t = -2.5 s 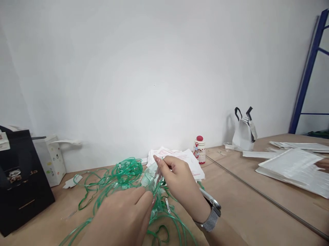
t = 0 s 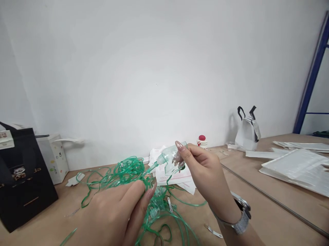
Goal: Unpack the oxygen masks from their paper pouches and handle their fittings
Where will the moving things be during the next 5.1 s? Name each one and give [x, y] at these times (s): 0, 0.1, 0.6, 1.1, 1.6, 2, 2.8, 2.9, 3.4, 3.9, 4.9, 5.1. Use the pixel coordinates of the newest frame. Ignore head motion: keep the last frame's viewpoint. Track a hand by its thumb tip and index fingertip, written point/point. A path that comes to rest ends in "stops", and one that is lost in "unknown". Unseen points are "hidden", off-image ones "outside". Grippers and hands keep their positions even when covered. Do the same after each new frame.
clear oxygen mask with green tubing: [172, 157] [172, 157] [179, 168] [163, 187] [160, 176] [159, 188] [166, 194] [167, 198] [168, 204] [166, 210] [160, 211] [159, 213]
left hand: [149, 194]/[139, 211] [146, 189]/[137, 204] [147, 177]/[151, 172] [162, 194]/[160, 187] [148, 175]/[143, 183] [146, 177]/[146, 174] [154, 181]/[154, 184] [155, 186]/[156, 191] [154, 186]/[150, 205] [135, 201]/[125, 222] [138, 210]/[135, 197] [148, 213]/[145, 213]
right hand: [177, 145]/[179, 164] [179, 145]/[179, 163] [188, 153]/[177, 168] [173, 176]/[172, 188] [166, 161]/[166, 172] [161, 174]/[158, 182] [171, 173]/[169, 183] [171, 175]/[170, 185] [165, 199]/[168, 201] [166, 197]/[169, 205] [155, 196]/[158, 205] [155, 196]/[158, 205]

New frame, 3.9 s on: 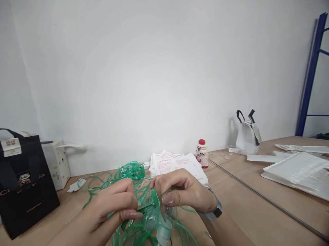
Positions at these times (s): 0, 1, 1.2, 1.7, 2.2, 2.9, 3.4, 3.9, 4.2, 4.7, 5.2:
clear oxygen mask with green tubing: [164, 215] [159, 216] [158, 217] [161, 209] [159, 204] [157, 202] [153, 205] [151, 189] [148, 190] [146, 196] [163, 172]
left hand: [136, 206]/[126, 227] [139, 215]/[135, 202] [148, 218]/[145, 218] [148, 191]/[134, 213] [138, 185]/[126, 206] [147, 187]/[147, 199] [134, 189]/[131, 205] [138, 173]/[134, 185] [140, 171]/[138, 182] [134, 173]/[129, 187] [158, 185]/[156, 195]
right hand: [163, 201]/[167, 209] [154, 201]/[157, 209] [153, 201]/[157, 210] [156, 190]/[161, 199] [155, 185]/[159, 196] [153, 187]/[156, 196] [147, 191]/[155, 201] [146, 176]/[154, 186] [147, 179]/[152, 189] [141, 189]/[149, 199] [161, 157]/[165, 170]

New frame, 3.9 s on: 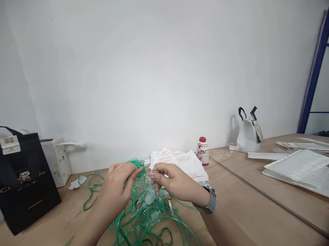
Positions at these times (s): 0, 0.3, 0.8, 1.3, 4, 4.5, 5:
clear oxygen mask with green tubing: [151, 187] [148, 187] [146, 194] [163, 170] [163, 235] stops
left hand: [138, 171]/[133, 183] [140, 169]/[138, 180] [134, 171]/[129, 185] [158, 183]/[156, 193] [124, 204]/[118, 207] [135, 202]/[131, 202] unknown
right hand: [146, 174]/[154, 184] [147, 177]/[152, 187] [141, 187]/[149, 197] [161, 154]/[166, 167] [181, 211]/[178, 209] [163, 194]/[165, 193] [175, 182]/[171, 178]

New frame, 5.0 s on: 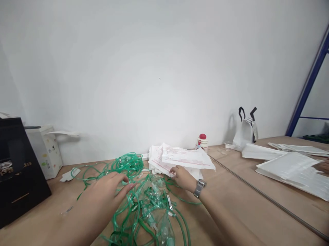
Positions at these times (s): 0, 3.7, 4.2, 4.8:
clear oxygen mask with green strap: hidden [127, 159] [125, 159] [149, 115]
white paper pouches with red print: [184, 159] [168, 152] stops
right hand: [175, 177]/[171, 173] [158, 156]/[151, 149] [121, 162]/[126, 156] [157, 113]/[142, 118]

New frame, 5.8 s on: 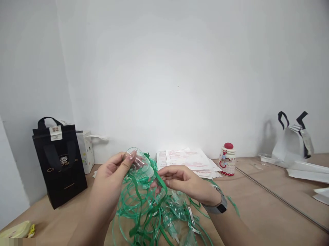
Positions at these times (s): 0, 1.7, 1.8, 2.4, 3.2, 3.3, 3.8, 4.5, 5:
clear oxygen mask with green strap: [140, 165] [88, 153] [87, 153] [158, 168] [156, 170] [155, 169] [124, 153] [162, 172] [163, 176]
right hand: [163, 182]/[154, 176] [157, 194]/[159, 199] [157, 194]/[157, 197] [171, 158]/[161, 158] [169, 162]/[170, 173] [169, 163]/[171, 175] [169, 176]/[177, 191] [167, 165]/[169, 175] [166, 174]/[164, 176]

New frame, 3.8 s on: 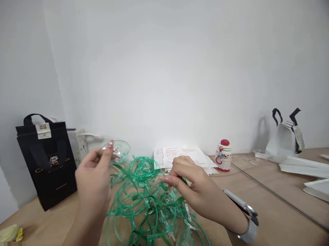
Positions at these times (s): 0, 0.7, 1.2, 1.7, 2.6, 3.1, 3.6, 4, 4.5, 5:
clear oxygen mask with green strap: [117, 151] [158, 171] [160, 175] [157, 182] [158, 179] [160, 180] [177, 147] [173, 150] [169, 155] [178, 153]
metal nose clip: hidden hidden hidden hidden [151, 171] [139, 166] [152, 175] [150, 208] stops
left hand: [116, 145]/[114, 153] [155, 155]/[155, 161] [155, 163]/[151, 169] [156, 167]/[152, 181] [149, 164]/[145, 180] [140, 155]/[136, 175] [149, 162]/[148, 179] [158, 166]/[163, 167] [170, 167]/[169, 185] [174, 174]/[167, 196]
right hand: [165, 174]/[174, 190] [164, 162]/[165, 174] [162, 172]/[161, 174] [162, 195]/[162, 188] [163, 178]/[160, 179] [162, 175]/[165, 179] [186, 143]/[184, 141] [181, 149]/[184, 143] [175, 152]/[179, 149] [181, 151]/[188, 146]

